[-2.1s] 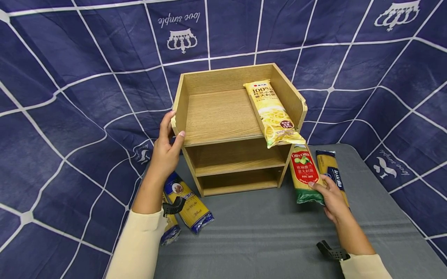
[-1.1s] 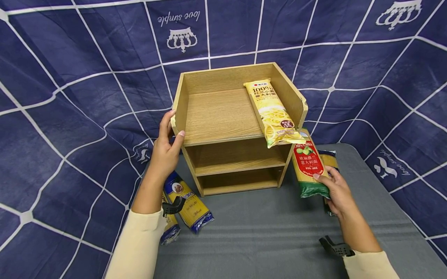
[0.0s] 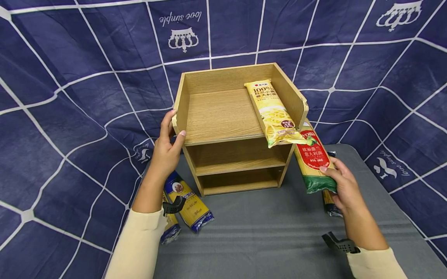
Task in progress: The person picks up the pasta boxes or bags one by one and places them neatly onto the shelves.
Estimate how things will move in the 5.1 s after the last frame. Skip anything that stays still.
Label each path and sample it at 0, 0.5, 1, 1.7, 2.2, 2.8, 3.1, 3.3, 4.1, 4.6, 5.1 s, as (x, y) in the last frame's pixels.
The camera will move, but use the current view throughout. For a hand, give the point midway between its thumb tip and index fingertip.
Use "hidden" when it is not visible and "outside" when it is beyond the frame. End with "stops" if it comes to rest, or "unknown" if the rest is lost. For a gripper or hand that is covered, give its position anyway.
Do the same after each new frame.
green and red Olivoilà spaghetti bag: (313, 154) (316, 152) (320, 150) (323, 143) (322, 135) (324, 124) (326, 119) (329, 116) (324, 109) (308, 114) (285, 120)
right hand: (323, 165) (328, 162) (332, 160) (338, 155) (337, 148) (340, 139) (345, 135) (349, 132) (346, 126) (331, 129) (307, 134)

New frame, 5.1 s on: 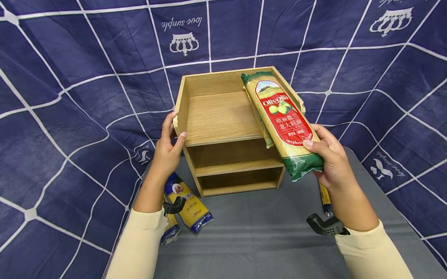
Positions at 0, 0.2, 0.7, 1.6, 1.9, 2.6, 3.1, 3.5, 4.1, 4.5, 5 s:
green and red Olivoilà spaghetti bag: (282, 121) (277, 124) (267, 130) (253, 134) (249, 133) (244, 128) (244, 127) (244, 127) (244, 127) (243, 126) (242, 120)
right hand: (303, 133) (297, 136) (284, 140) (265, 139) (260, 148) (252, 144) (255, 148) (269, 153) (253, 148) (236, 152) (232, 144)

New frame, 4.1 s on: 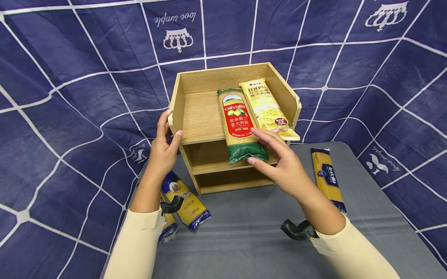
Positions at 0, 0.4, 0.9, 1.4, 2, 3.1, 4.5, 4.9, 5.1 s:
green and red Olivoilà spaghetti bag: (240, 124) (239, 124) (238, 118) stops
right hand: (249, 145) (232, 149) (228, 142) (228, 138) (244, 137) (302, 151) (331, 180) (333, 185) (334, 187)

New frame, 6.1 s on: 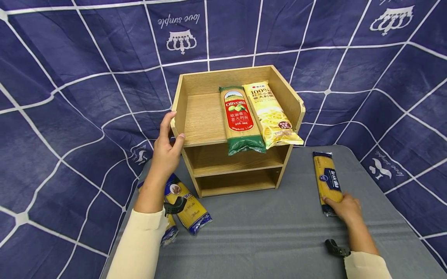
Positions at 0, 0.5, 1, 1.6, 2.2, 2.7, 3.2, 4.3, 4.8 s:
navy and yellow La Sicilia spaghetti bag: (329, 182) (330, 185) (330, 185) (328, 189) (328, 192) (327, 192) (326, 190) (323, 186) (322, 185)
right hand: (336, 200) (335, 203) (335, 201) (329, 204) (328, 206) (328, 206) (330, 204) (327, 204) (326, 205)

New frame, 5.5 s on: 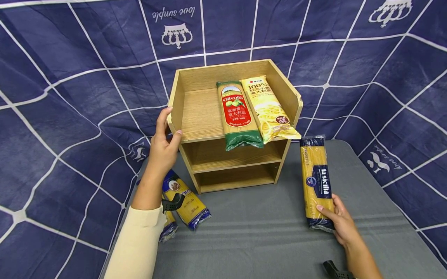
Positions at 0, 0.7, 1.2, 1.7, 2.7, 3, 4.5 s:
navy and yellow La Sicilia spaghetti bag: (317, 182) (316, 185) (316, 186) (311, 188) (296, 192) (289, 193) (280, 182)
right hand: (321, 204) (320, 206) (319, 209) (316, 211) (304, 213) (298, 212) (287, 199)

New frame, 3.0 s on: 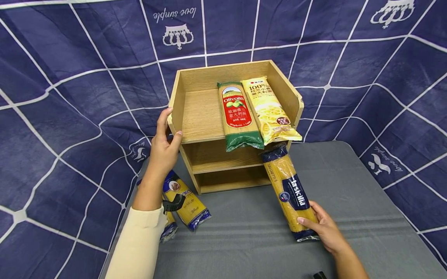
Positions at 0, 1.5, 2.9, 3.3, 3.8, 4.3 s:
navy and yellow La Sicilia spaghetti bag: (290, 194) (281, 183) (273, 170) (272, 166) (272, 162) (270, 158)
right hand: (299, 213) (288, 201) (281, 186) (283, 183) (284, 181) (284, 176)

